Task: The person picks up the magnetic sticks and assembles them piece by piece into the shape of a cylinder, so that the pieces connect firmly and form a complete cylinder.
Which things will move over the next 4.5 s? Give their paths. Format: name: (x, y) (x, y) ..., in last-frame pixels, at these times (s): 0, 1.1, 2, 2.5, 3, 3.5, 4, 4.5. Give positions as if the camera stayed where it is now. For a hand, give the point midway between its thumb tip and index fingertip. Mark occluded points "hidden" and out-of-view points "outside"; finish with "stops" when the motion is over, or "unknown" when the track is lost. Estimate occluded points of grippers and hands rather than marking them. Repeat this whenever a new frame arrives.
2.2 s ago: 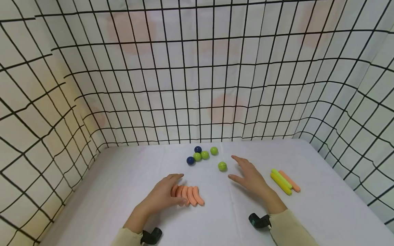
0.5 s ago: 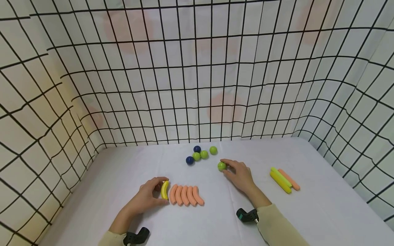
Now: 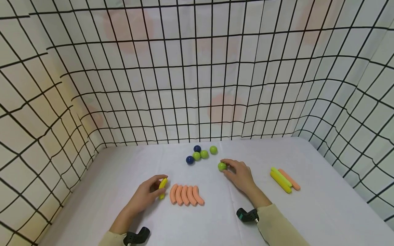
yellow curved stick: (163, 188) (184, 170) (203, 169) stops
left hand: (170, 183) (187, 169) (207, 166) (208, 169) stops

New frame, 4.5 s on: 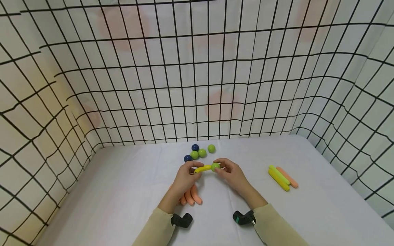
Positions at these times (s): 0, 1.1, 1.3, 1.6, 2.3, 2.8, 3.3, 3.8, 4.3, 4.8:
yellow curved stick: (203, 169) (201, 166) (198, 166) (197, 166) (189, 161) (185, 159) stops
green ball: (215, 167) (214, 167) (211, 169) (210, 170) (200, 167) stops
pink curved stick: (195, 195) (195, 195) (195, 195) (195, 195) (195, 195) (195, 195) (195, 195) (197, 195) (201, 191) (206, 184)
left hand: (205, 169) (205, 166) (207, 167) (206, 167) (197, 161) stops
right hand: (216, 165) (215, 167) (213, 169) (212, 170) (209, 179) (198, 193) (197, 194) (199, 194) (202, 190) (210, 185)

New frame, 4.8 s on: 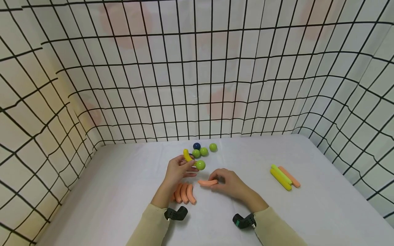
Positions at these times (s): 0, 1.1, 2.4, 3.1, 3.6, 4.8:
yellow curved stick: (188, 158) (194, 161) (196, 162) (199, 163) (201, 164) (210, 171)
green ball: (200, 165) (206, 169) (208, 170) (211, 171) (215, 170) (222, 167)
pink curved stick: (208, 183) (221, 171) (221, 166) (222, 162) (223, 158) (221, 158)
left hand: (197, 159) (203, 163) (205, 164) (207, 165) (210, 165) (213, 170)
right hand: (212, 184) (226, 168) (225, 161) (223, 159) (221, 160) (225, 158)

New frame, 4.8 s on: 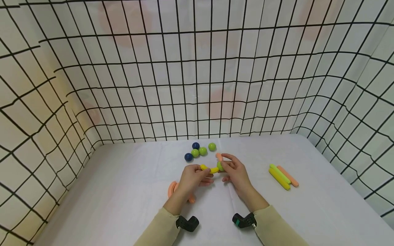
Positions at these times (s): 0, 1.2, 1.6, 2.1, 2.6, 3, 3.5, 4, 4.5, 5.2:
yellow curved stick: (209, 170) (213, 179) (214, 180) (215, 182) (217, 183) (218, 184) stops
green ball: (221, 166) (224, 173) (225, 175) (225, 175) (229, 176) (230, 176) (230, 176) (230, 176) hidden hidden
pink curved stick: (220, 158) (221, 162) (219, 164) (217, 166) (220, 167) stops
dark blue ball: (188, 157) (188, 157) (188, 157) (188, 157) (188, 157) (188, 157) (189, 156) (187, 157) (195, 156) (206, 164)
left hand: (212, 170) (212, 176) (212, 177) (212, 178) (207, 168) (191, 155) (192, 153) (190, 156) (198, 155) (210, 163)
right hand: (224, 157) (224, 160) (224, 163) (224, 171) (228, 173) (228, 174) (228, 174) (228, 174) (226, 168) (224, 169)

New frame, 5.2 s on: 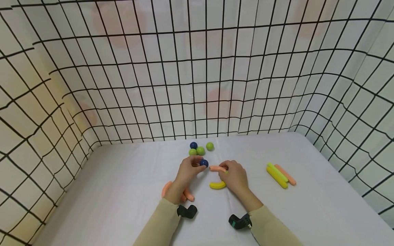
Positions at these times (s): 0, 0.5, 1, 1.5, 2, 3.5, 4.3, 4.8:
green ball: (193, 152) (193, 152) (193, 152) (193, 152) (193, 152) (193, 154) (200, 159) (206, 173)
left hand: (208, 162) (210, 165) (210, 167) (204, 159) (191, 151) (197, 152) (204, 157) (211, 171)

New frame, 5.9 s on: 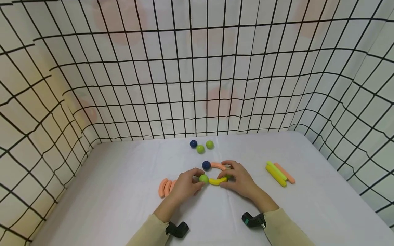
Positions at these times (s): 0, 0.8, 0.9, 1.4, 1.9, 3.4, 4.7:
left hand: (208, 178) (209, 178) (209, 178) (209, 179) (210, 181) (163, 177) (165, 184)
right hand: (221, 181) (222, 181) (222, 178) (226, 171) unknown

